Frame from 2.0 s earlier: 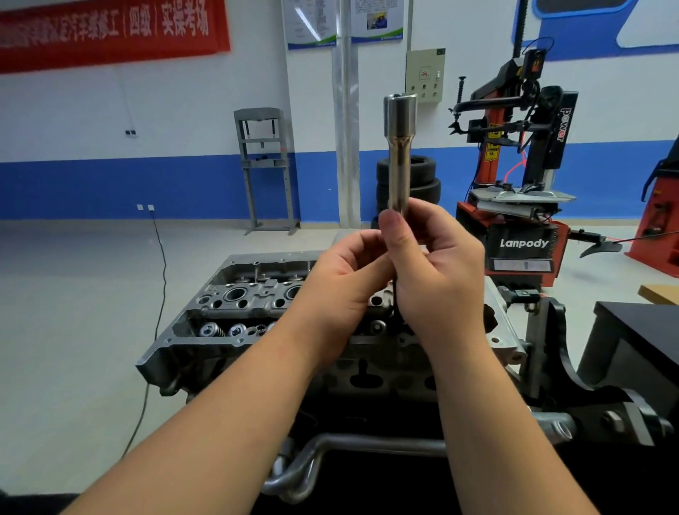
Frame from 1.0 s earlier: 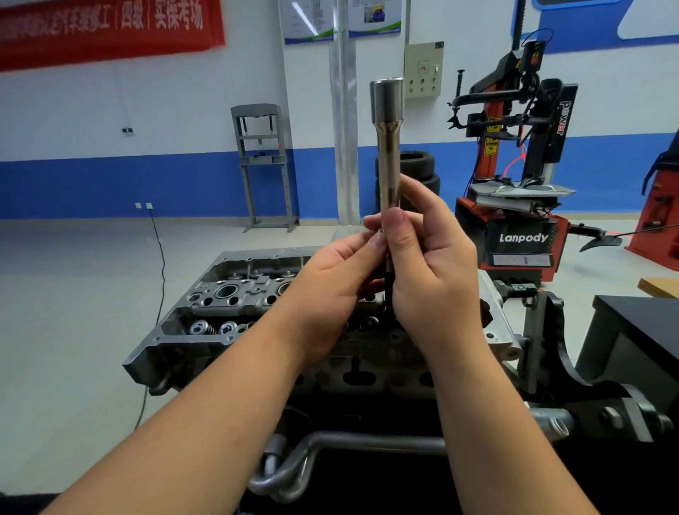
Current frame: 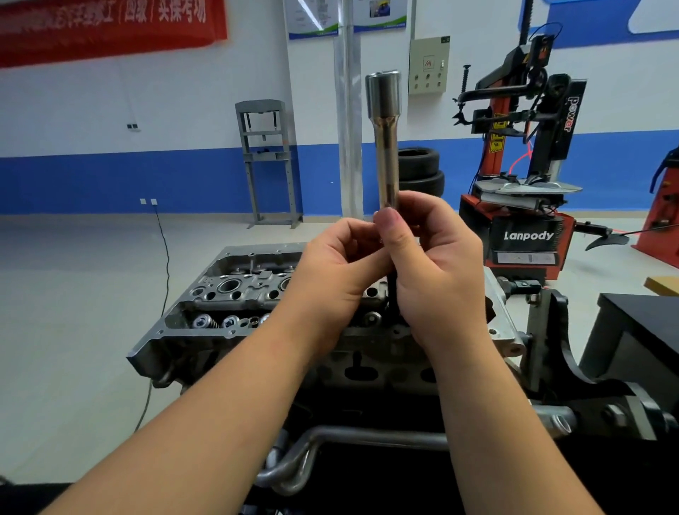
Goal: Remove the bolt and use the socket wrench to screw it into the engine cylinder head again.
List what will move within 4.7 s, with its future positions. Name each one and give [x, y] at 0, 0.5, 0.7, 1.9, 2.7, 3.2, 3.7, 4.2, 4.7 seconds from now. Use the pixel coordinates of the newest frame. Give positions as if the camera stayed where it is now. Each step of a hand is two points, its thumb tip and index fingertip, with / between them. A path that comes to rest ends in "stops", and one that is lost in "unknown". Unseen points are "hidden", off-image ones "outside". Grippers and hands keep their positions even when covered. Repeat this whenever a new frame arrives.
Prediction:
left hand: [400, 244]/[393, 237] [387, 230]/[405, 230] [391, 235]/[395, 231] [399, 242]/[399, 236] [393, 234]/[402, 237] [376, 229]/[404, 227] [403, 250]/[414, 238] [403, 247]/[393, 238] [395, 234]/[394, 238]
right hand: [381, 211]/[381, 199] [387, 203]/[387, 186] [384, 206]/[380, 193] [383, 209]/[388, 190] [375, 211]/[374, 191] [395, 210]/[406, 187] [390, 210]/[396, 189] [384, 209]/[387, 195] [383, 205]/[386, 188]

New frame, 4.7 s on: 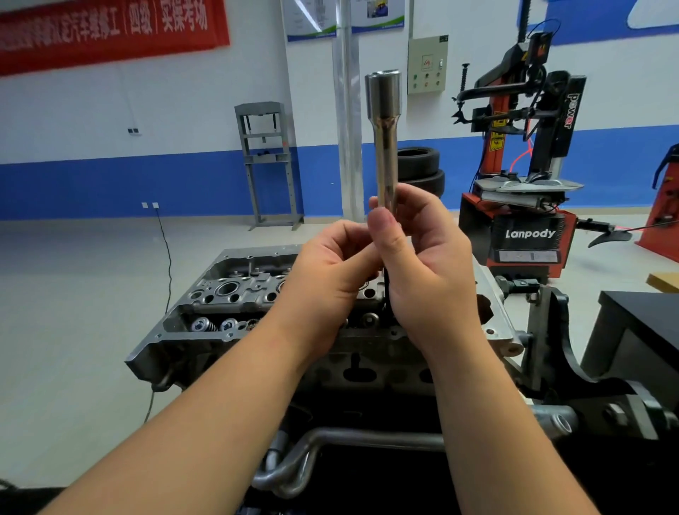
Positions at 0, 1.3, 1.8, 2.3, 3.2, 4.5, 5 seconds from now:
left hand: [390, 235]/[390, 239] [391, 236]/[393, 233] [379, 227]/[407, 228] [388, 237]/[409, 230] [377, 228]/[405, 227] [384, 226]/[402, 232] [385, 237]/[417, 230]
right hand: [377, 206]/[380, 189] [385, 206]/[383, 189] [390, 207]/[389, 186] [385, 209]/[390, 192] [394, 201]/[388, 184] [379, 206]/[378, 190] [383, 210]/[384, 189]

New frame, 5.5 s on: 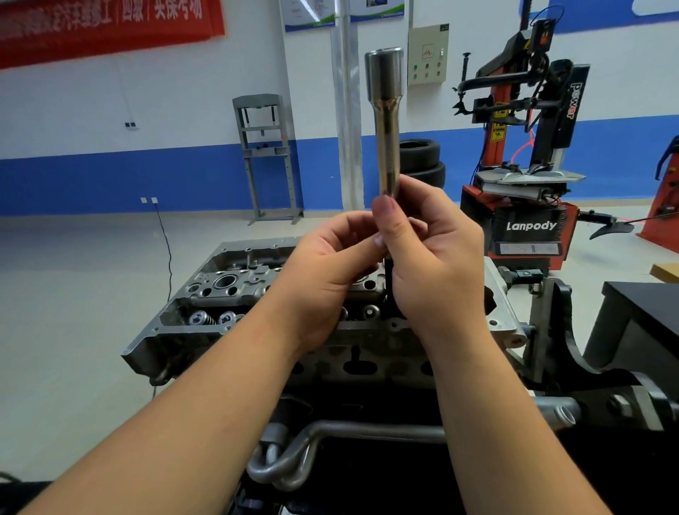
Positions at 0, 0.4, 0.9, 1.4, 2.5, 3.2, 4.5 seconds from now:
left hand: [388, 230]/[399, 219] [383, 227]/[394, 220] [372, 223]/[404, 218] [387, 223]/[402, 219] [380, 218]/[409, 212] [375, 217]/[394, 217] [384, 222]/[403, 218]
right hand: [379, 197]/[377, 177] [390, 193]/[390, 163] [391, 194]/[396, 166] [387, 191]/[386, 174] [391, 186]/[381, 169] [394, 192]/[393, 175] [388, 191]/[384, 171]

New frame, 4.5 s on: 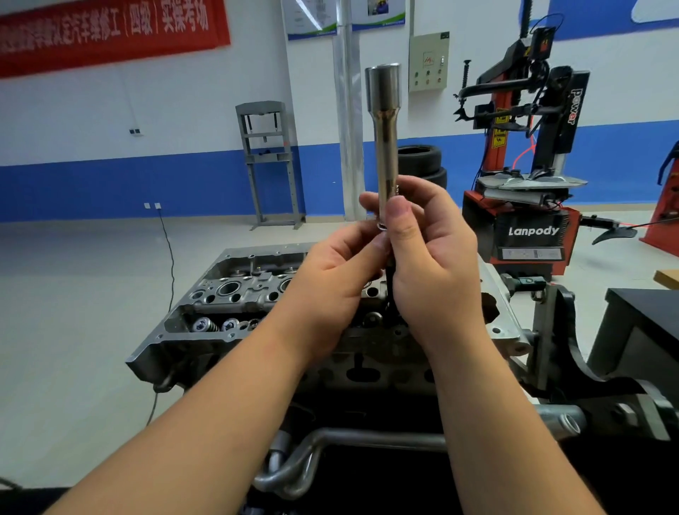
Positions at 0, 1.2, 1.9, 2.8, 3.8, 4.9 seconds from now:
chrome socket wrench extension with black bit: [388, 191] [382, 194] [375, 189] [261, 241] hidden hidden
left hand: [387, 230]/[406, 226] [397, 235]/[406, 231] [436, 184]/[402, 220] [278, 208]/[294, 253] [399, 270]/[410, 296] unknown
right hand: [391, 200]/[387, 181] [396, 194]/[398, 173] [466, 176]/[407, 204] [389, 298]/[390, 289] outside unknown

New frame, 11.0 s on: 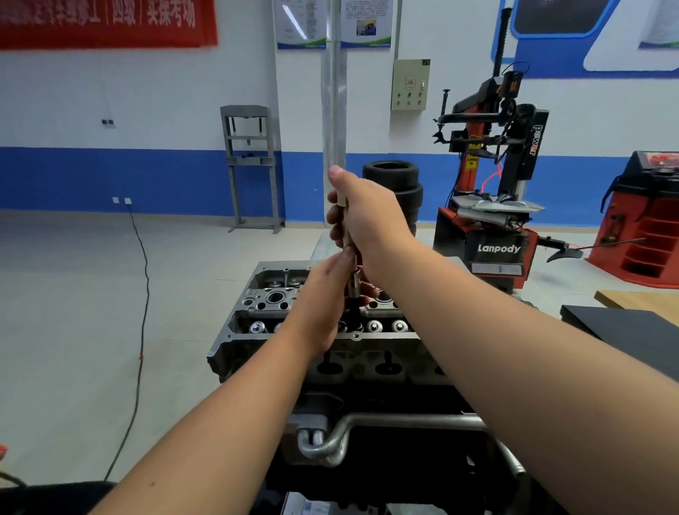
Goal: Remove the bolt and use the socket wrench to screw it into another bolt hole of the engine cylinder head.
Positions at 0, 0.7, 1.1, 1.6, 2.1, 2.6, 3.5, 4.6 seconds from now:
left hand: [353, 243]/[379, 268] [360, 246]/[381, 265] [376, 259]/[359, 275] [370, 260]/[353, 272] [363, 253]/[359, 273] [357, 248]/[370, 272] [376, 265]/[366, 270] [368, 256]/[364, 265]
right hand: [331, 174]/[329, 203] [348, 180]/[345, 204] [340, 172]/[338, 200] [353, 166]/[331, 203] [349, 164]/[332, 197] [342, 168]/[342, 192] [336, 164]/[335, 200] [345, 158]/[342, 200]

